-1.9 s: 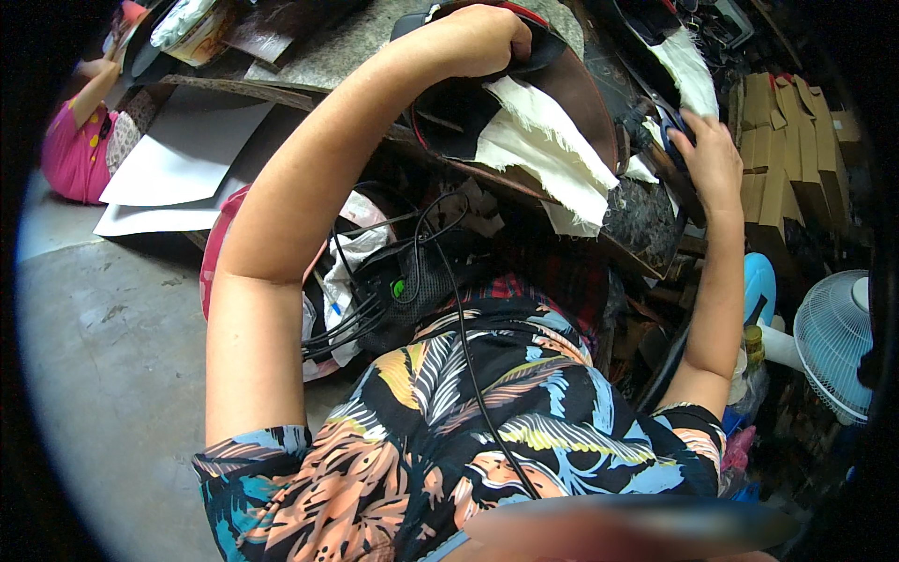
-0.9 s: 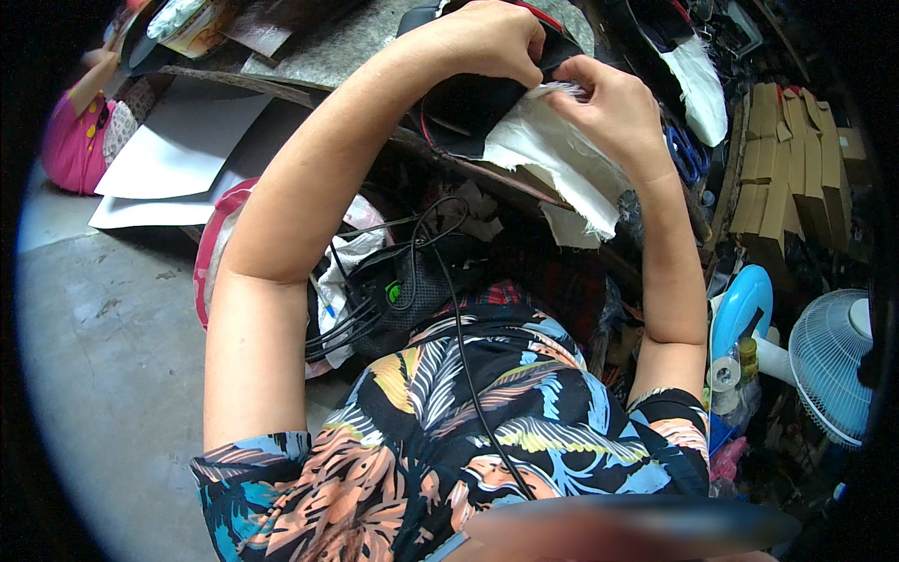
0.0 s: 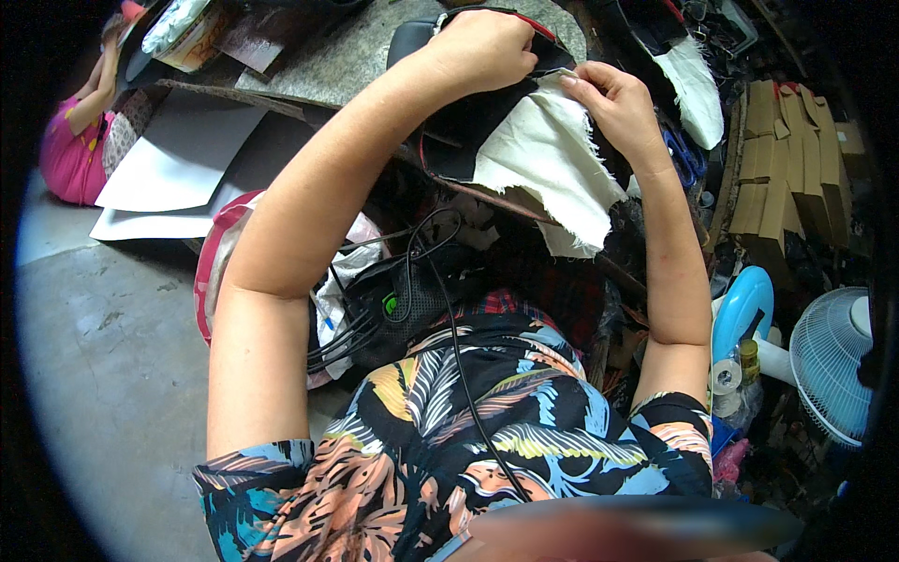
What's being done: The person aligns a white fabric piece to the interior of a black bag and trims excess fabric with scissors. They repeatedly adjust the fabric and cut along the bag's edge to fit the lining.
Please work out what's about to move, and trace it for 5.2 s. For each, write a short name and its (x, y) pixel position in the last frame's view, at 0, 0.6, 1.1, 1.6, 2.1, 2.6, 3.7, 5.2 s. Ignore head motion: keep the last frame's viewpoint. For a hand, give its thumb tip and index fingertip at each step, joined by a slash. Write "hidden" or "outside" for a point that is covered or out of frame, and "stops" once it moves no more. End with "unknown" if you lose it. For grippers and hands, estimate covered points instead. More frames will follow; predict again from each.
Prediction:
white frayed fabric piece: (548, 155) (548, 152) (559, 142) (564, 142) (537, 141) (538, 144) (547, 156) (559, 141)
left hand: (530, 61)/(516, 50) (524, 52)/(517, 45) (531, 66)/(517, 51) (543, 74)/(520, 52) (536, 61)/(518, 49) (546, 62)/(530, 56) (531, 47)/(524, 29) (525, 60)/(518, 59)
right hand: (561, 80)/(568, 85) (566, 84)/(570, 77) (558, 61)/(574, 67) (568, 56)/(582, 54) (549, 116)/(540, 77) (565, 103)/(551, 73) (550, 74)/(540, 60) (595, 98)/(608, 92)

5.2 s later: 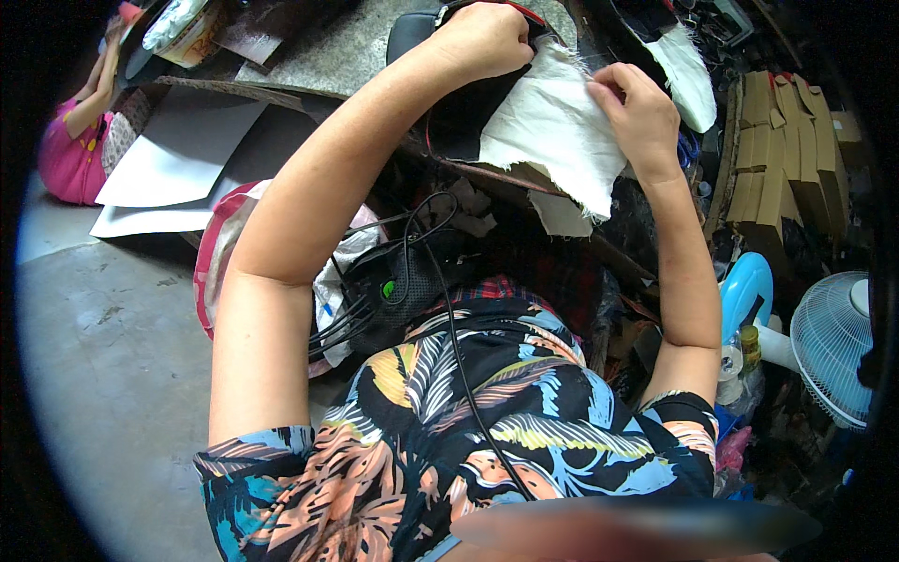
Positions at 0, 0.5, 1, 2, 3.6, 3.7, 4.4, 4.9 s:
black and brown bag with red trim: (485, 93) (485, 95) (492, 93) (540, 83) (553, 90) (553, 90) (544, 77) (493, 84)
white frayed fabric piece: (553, 126) (533, 138) (537, 144) (546, 149) (525, 141) (525, 142) (548, 143) (515, 132)
blue-handled scissors: (688, 148) (688, 148) (688, 148) (668, 136) (549, 179) (549, 179) (690, 145) (685, 151)
left hand: (518, 49)/(511, 48) (522, 50)/(512, 47) (532, 45)/(528, 40) (528, 70)/(532, 45) (517, 57)/(507, 64) (515, 56)/(507, 62) (523, 56)/(516, 49) (517, 54)/(517, 48)
right hand: (587, 84)/(599, 77) (551, 96)/(561, 90) (554, 96)/(561, 89) (675, 141)/(683, 126) (581, 160)/(532, 199) (579, 159)/(532, 197) (684, 144)/(702, 153) (516, 116)/(529, 88)

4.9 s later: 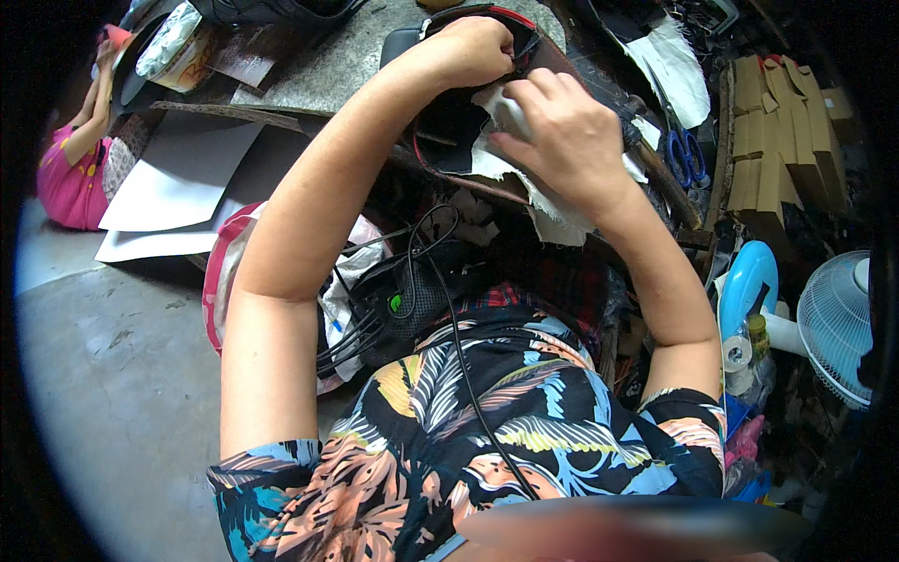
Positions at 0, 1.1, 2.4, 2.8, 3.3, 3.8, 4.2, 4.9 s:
black and brown bag with red trim: (485, 93) (475, 108) (440, 55) (446, 52) (450, 60) (456, 60) (457, 61) (481, 60)
white frayed fabric piece: (508, 140) (545, 143) (474, 153) (489, 160) (497, 165) (501, 162) (506, 161) (514, 173)
left hand: (506, 61)/(506, 54) (518, 67)/(499, 55) (456, 126)/(468, 86) (481, 126)/(501, 100) (494, 133)/(508, 114) (486, 132)/(511, 107) (487, 138)/(515, 110) (531, 133)/(542, 99)
right hand: (508, 125)/(520, 96) (531, 64)/(539, 57) (531, 68)/(534, 57) (534, 63)/(533, 25) (529, 56)/(520, 36) (531, 75)/(537, 64) (535, 64)/(540, 59) (562, 83)/(575, 68)

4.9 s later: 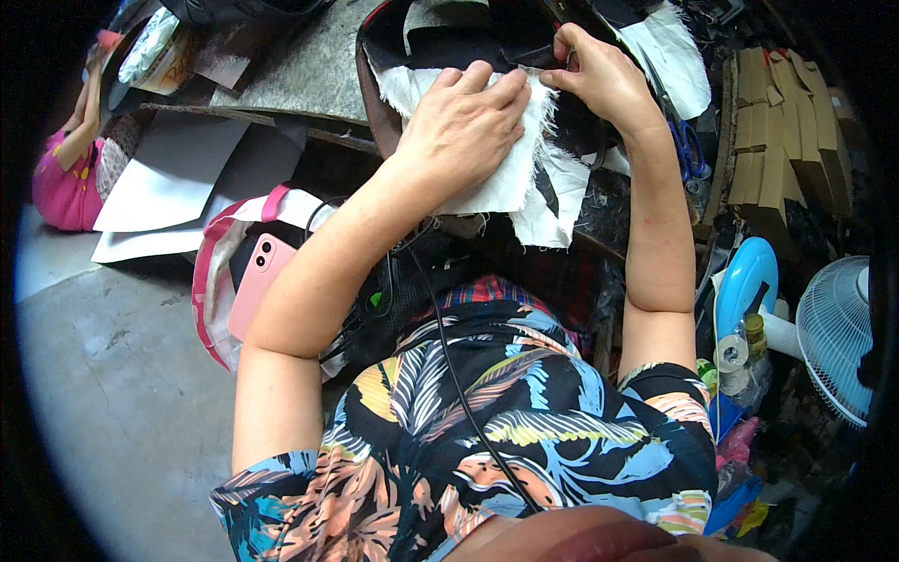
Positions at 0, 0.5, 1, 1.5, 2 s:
white frayed fabric piece: (499, 166) (486, 165) (466, 147) (459, 141) (456, 145)
left hand: (516, 124)/(528, 88) (496, 110)/(505, 95) (510, 54)/(505, 50) (507, 55)/(496, 45) (506, 52)/(502, 42)
right hand: (552, 70)/(566, 54) (517, 125)/(519, 84) (487, 135)/(515, 80) stops

